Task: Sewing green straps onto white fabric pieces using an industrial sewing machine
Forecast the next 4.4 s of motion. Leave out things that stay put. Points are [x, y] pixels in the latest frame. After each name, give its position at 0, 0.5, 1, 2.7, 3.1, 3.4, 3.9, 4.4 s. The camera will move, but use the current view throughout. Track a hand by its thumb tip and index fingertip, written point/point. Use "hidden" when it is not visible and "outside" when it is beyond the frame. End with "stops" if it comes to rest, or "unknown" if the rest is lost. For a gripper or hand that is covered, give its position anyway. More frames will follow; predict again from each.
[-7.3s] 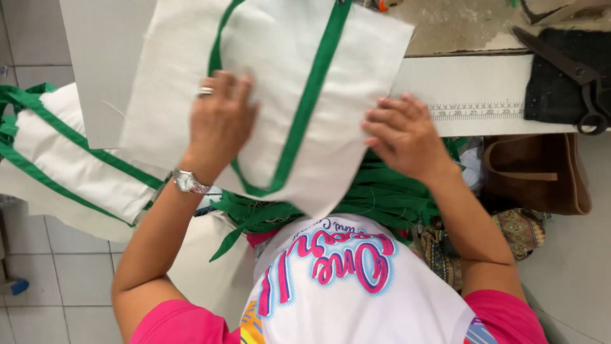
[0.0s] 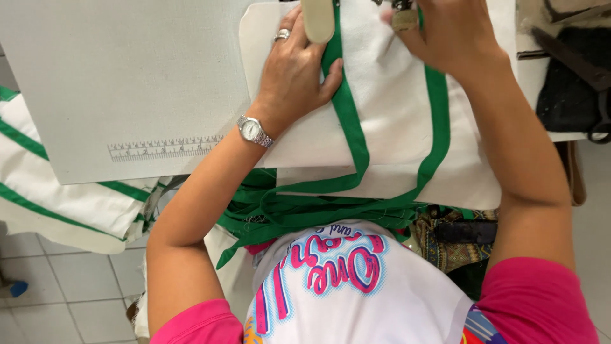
white fabric panel: [382, 100] [378, 96] [377, 102] [369, 97] [373, 94] [375, 97] [389, 111] [375, 142]
green strap: [353, 129] [347, 129] [346, 136] [356, 126] [357, 126] [360, 128] [361, 155] [358, 169]
large black scissors: [594, 76] [594, 76] [576, 78] [516, 40] [516, 40] [516, 40] [550, 50] hidden
left hand: [339, 60]/[328, 30] [336, 60]/[319, 40] [336, 64]/[329, 26] [383, 42]/[383, 43] [382, 51]/[382, 47] [389, 49]/[388, 49] [350, 129]/[369, 116] [352, 160]/[369, 146]

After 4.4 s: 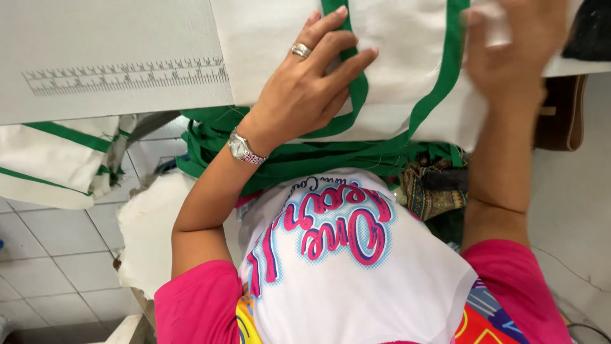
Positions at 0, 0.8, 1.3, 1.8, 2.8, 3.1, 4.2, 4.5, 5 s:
white fabric panel: [382, 48] [344, 66] [347, 71] [352, 69] [374, 15] outside outside outside outside
green strap: [358, 86] [324, 98] [326, 103] [328, 101] [329, 67] [326, 43] [327, 22] [328, 33] [326, 33]
left hand: [351, 75]/[373, 53] [312, 83]/[326, 71] [313, 93]/[324, 76] [317, 86]/[314, 82] [338, 10]/outside outside outside stops
right hand: [475, 8]/outside [356, 56]/[356, 35] [356, 60]/[360, 41] [356, 56]/[359, 38] [353, 66]/[332, 61] [355, 58]/[331, 49] [358, 55]/[335, 48] stops

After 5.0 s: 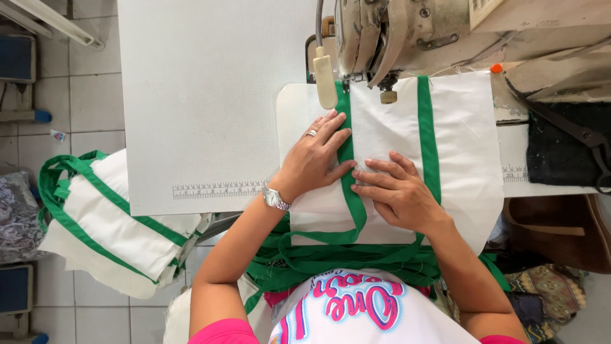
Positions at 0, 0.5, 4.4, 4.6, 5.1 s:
left hand: [357, 162]/[351, 130] [355, 165]/[344, 140] [352, 198]/[352, 194] [350, 197]/[349, 195] [347, 202]/[349, 194]
right hand: [370, 193]/[353, 189] [367, 198]/[352, 195] [359, 186]/[352, 184] [355, 184]/[348, 183] [488, 154]/[482, 158]

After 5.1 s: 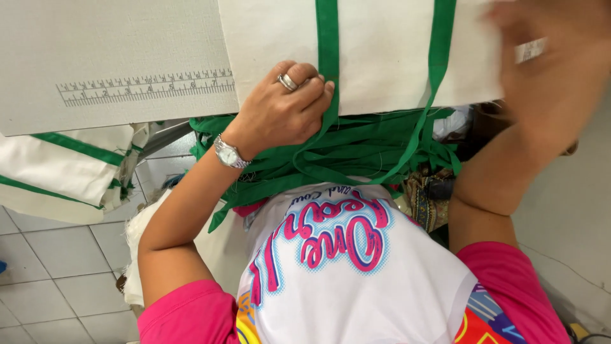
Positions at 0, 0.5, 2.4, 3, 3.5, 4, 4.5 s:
white fabric panel: [377, 38] [378, 25] outside outside outside outside outside
green strap: [329, 76] [327, 62] outside outside outside outside outside
left hand: [326, 98]/[327, 86] [333, 82]/[334, 23] unknown
right hand: [517, 20]/[507, 26] outside outside [363, 71]/[362, 7] outside outside outside

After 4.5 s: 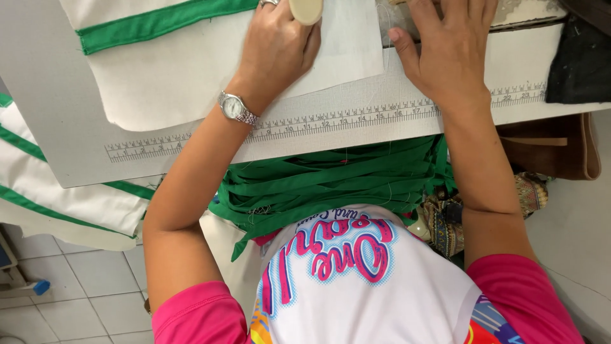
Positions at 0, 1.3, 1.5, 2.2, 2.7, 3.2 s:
white fabric panel: [220, 53] [266, 109] [270, 108] [277, 105] [270, 97] [272, 80]
green strap: [215, 8] [317, 117] [329, 115] [339, 106] [332, 101] [335, 87]
left hand: [314, 18]/[301, 31] [329, 91]/[333, 30] [340, 83]/[335, 21] [344, 73]/[331, 10] [339, 53]/outside [347, 128]/[338, 87]
right hand: [394, 32]/outside [349, 109]/[363, 63] [357, 94]/[367, 51] [368, 81]/[368, 38] [349, 128]/[348, 89] [358, 150]/[347, 140]

